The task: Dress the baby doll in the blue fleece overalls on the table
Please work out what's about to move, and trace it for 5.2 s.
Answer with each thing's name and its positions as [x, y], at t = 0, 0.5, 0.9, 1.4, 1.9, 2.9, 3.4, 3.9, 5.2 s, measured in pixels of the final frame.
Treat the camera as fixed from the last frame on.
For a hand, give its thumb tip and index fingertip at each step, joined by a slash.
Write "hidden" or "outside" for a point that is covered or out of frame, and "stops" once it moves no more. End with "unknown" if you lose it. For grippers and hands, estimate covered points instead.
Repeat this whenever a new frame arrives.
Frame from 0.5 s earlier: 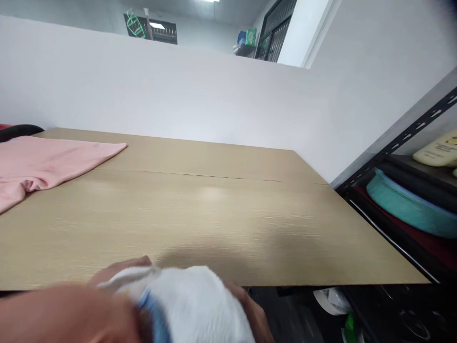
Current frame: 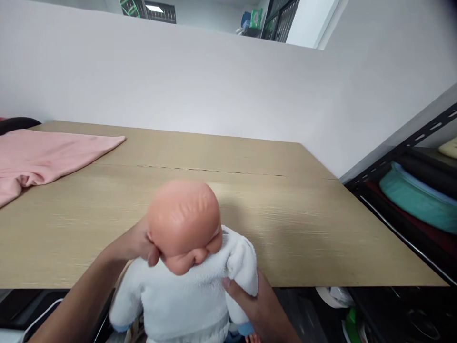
baby doll in white clothes: [187, 303] [201, 240] [210, 207] [209, 188] [210, 183] [207, 179] stops
blue fleece overalls: [227, 299] [227, 299] [227, 299] [227, 299] [227, 299] [227, 299] [229, 310] hidden [203, 213]
right hand: [224, 278]/[229, 251] [232, 229]/[229, 225] [239, 200]/[245, 187] [245, 202]/[252, 187] [245, 202]/[246, 189] [255, 296]/[252, 278] [244, 283]/[240, 280] [233, 299]/[244, 282] [210, 215]/[200, 202]

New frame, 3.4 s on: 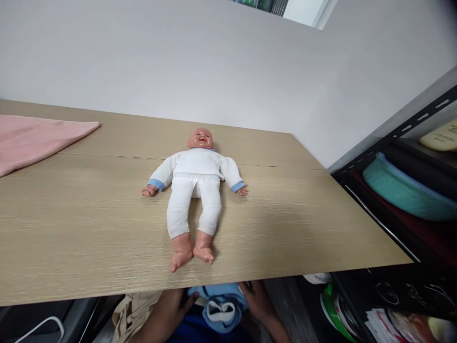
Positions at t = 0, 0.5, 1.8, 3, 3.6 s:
blue fleece overalls: [220, 308] [211, 294] [203, 222] [193, 224] [192, 258]
left hand: [194, 294]/[198, 272] [193, 308]/[190, 231] [185, 202]/[185, 191] [186, 187]/[184, 206] [165, 248]/[181, 245]
right hand: [236, 274]/[231, 271] [224, 306]/[237, 288] [198, 213]/[186, 197] [198, 238]/[196, 221] [194, 260]/[181, 247]

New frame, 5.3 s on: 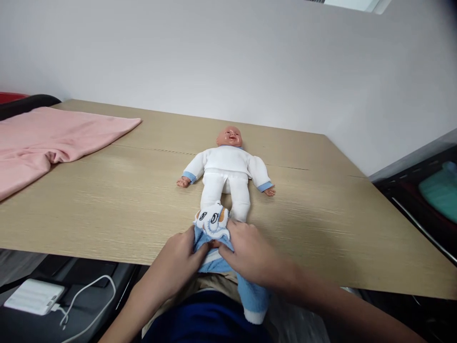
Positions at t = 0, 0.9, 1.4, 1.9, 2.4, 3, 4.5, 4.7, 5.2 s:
blue fleece overalls: [225, 255] [224, 243] [221, 229] [229, 247] [236, 250] [238, 244] [239, 241] [241, 243] [241, 250]
left hand: [211, 239]/[205, 242] [197, 230]/[203, 217] [191, 205]/[194, 207] [236, 239]/[239, 214] [242, 224]/[244, 216] [234, 227]/[238, 220] [251, 236]/[245, 222] [252, 251]/[245, 230] [235, 252]/[243, 228]
right hand: [218, 241]/[213, 232] [224, 235]/[216, 224] [234, 230]/[236, 218] [242, 266]/[234, 226] [249, 252]/[233, 233] [271, 300]/[232, 230] [255, 249]/[250, 238] [256, 246]/[252, 235] [256, 263]/[252, 250]

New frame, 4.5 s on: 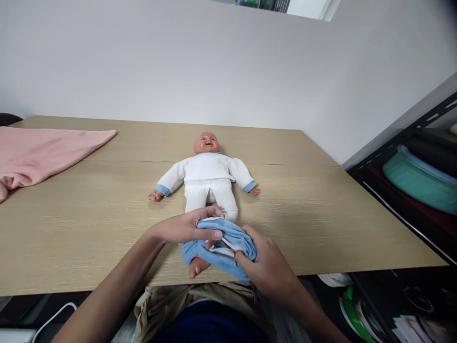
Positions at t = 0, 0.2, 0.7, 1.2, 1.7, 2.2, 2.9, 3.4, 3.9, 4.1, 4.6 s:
blue fleece overalls: [220, 246] [225, 247] [225, 254] [226, 249] [215, 229] [212, 231] [209, 216] [210, 206] [208, 193] stops
left hand: [227, 240]/[224, 226] [233, 254]/[226, 233] [218, 257]/[225, 231] [217, 247]/[228, 223] [216, 231]/[221, 223] [193, 236]/[190, 216] [189, 214]/[186, 209] [194, 190]/[191, 193] [199, 165]/[193, 166] [202, 169]/[195, 167] [198, 165]/[196, 166]
right hand: [238, 251]/[233, 241] [239, 248]/[236, 237] [241, 265]/[237, 252] [240, 254]/[238, 236] [236, 234]/[238, 225] [234, 220]/[233, 216] [227, 194]/[230, 195] [225, 182]/[226, 184] [225, 168]/[226, 169] [224, 169]/[226, 171] [223, 167]/[224, 175]

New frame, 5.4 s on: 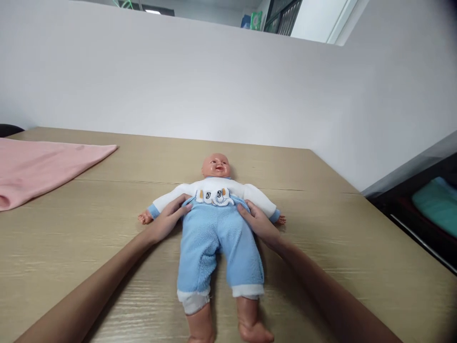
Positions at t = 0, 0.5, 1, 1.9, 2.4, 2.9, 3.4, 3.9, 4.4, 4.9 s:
left hand: [194, 204]/[196, 205] [186, 201]/[194, 196] [190, 202]/[195, 202] [184, 193]/[187, 200] [190, 198]/[195, 197] [190, 198]/[192, 200] [191, 199]/[191, 200] [188, 200]/[186, 199] [177, 211]/[174, 209] [176, 188]/[176, 191]
right hand: [237, 205]/[233, 206] [246, 201]/[237, 196] [241, 209]/[236, 205] [239, 206]/[246, 216] [241, 200]/[237, 200] [240, 201]/[240, 206] [245, 196]/[247, 187] [181, 199]/[171, 199] [197, 188]/[180, 188] [183, 183]/[185, 186]

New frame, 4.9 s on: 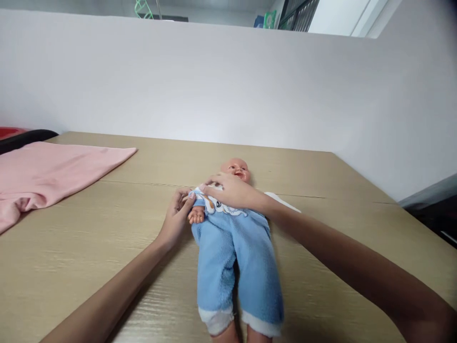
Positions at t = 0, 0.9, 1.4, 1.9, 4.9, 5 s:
baby doll in white clothes: [232, 215] [243, 217] [243, 217] [243, 217] hidden [240, 217]
blue fleece overalls: [235, 250] [247, 252] stops
left hand: [195, 193]/[194, 196] [220, 188]/[218, 191] [223, 188]/[222, 188] [220, 202]/[218, 192] [259, 189]/[265, 184] [256, 190]/[265, 185]
right hand: [201, 189]/[202, 191] [224, 186]/[225, 185] [225, 185]/[227, 186] [233, 186]/[240, 193] unknown

